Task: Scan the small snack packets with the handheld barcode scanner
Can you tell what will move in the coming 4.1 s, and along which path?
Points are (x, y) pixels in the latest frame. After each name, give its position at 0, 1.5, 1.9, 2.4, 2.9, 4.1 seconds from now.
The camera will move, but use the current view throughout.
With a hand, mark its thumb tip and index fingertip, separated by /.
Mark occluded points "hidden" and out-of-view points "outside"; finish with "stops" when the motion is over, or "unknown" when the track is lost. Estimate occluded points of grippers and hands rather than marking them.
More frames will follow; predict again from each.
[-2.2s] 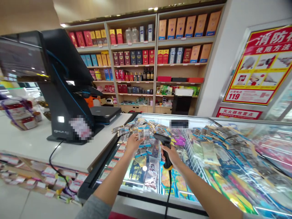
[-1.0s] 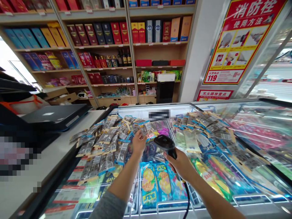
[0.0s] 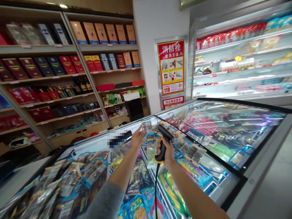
black handheld barcode scanner: (164, 137) (112, 178) (116, 182) (113, 187) (132, 165) (151, 145)
small clear snack packet with blue edge: hidden (97, 168) (91, 179) (91, 178) (98, 173) hidden
left hand: (145, 130)/(142, 126) (99, 170)/(94, 172) (89, 182)/(89, 184) (91, 182)/(89, 184) (97, 179)/(96, 177) (121, 151)/(121, 145)
right hand: (162, 137)/(161, 140) (107, 178)/(112, 179) (107, 193)/(117, 191) (108, 203)/(116, 202) (126, 168)/(131, 168) (148, 147)/(150, 147)

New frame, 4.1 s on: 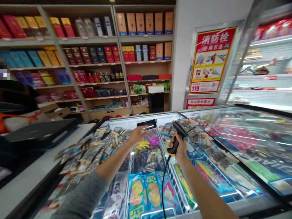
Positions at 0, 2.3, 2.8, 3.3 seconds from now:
black handheld barcode scanner: (178, 134) (152, 153) (153, 151) (196, 134)
right hand: (176, 134)/(176, 135) (149, 162)/(152, 164) (150, 158)/(153, 160) (192, 133)/(193, 137)

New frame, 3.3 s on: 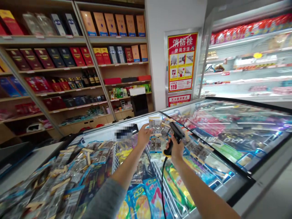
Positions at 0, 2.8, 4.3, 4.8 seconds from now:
black handheld barcode scanner: (175, 134) (131, 167) (179, 131) (178, 132)
small clear snack packet with blue edge: hidden (111, 157) hidden (164, 126)
right hand: (171, 134)/(173, 137) (125, 176)/(131, 176) (177, 129)/(175, 131) (175, 130)/(174, 134)

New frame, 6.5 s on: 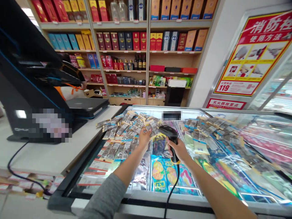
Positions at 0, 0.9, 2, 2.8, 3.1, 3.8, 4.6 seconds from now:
black handheld barcode scanner: (170, 136) (173, 141) (228, 125) (176, 125) (142, 138) (136, 135) (173, 140)
small clear snack packet with blue edge: hidden hidden hidden hidden hidden (123, 131) (151, 125)
right hand: (166, 140)/(168, 141) (170, 149)/(172, 151) (224, 122)/(224, 127) (171, 127)/(172, 128) (139, 145)/(143, 145) (130, 139)/(136, 141) (169, 146)/(172, 149)

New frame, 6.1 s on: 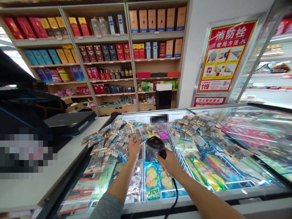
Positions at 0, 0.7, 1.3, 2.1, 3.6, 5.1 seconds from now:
black handheld barcode scanner: (157, 146) (209, 115) (213, 118) (145, 140) (140, 149) (213, 124)
small clear snack packet with blue edge: (142, 133) (187, 114) (200, 115) hidden hidden hidden
small clear snack packet with blue edge: hidden hidden hidden (130, 150) (121, 142) (199, 116)
left hand: (141, 137)/(137, 136) (185, 115)/(182, 114) (196, 113)/(197, 112) (128, 151)/(126, 150) (121, 145)/(118, 144) (195, 116)/(196, 113)
right hand: (156, 154)/(158, 155) (204, 115)/(206, 120) (208, 118)/(209, 121) (141, 145)/(146, 147) (139, 158)/(140, 158) (209, 123)/(207, 124)

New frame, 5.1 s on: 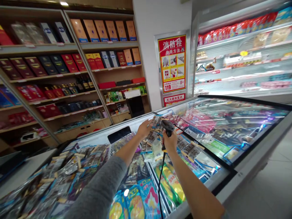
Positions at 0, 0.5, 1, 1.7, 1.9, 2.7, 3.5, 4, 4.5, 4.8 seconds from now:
black handheld barcode scanner: (167, 129) (124, 141) (78, 183) (89, 181) (87, 182) (76, 194) (159, 138) (164, 135) (127, 145) (85, 175)
small clear snack packet with blue edge: hidden hidden hidden (76, 184) (72, 185) (60, 186) (142, 142) (153, 137) hidden hidden
left hand: (152, 124)/(153, 121) (83, 164)/(85, 157) unknown
right hand: (163, 130)/(164, 130) (119, 146)/(124, 147) (67, 192)/(80, 190) (79, 188)/(88, 187) (77, 190)/(87, 188) (68, 214)/(76, 211) (155, 140)/(158, 143) (159, 137)/(161, 141) (122, 149)/(127, 152) (74, 182)/(86, 182)

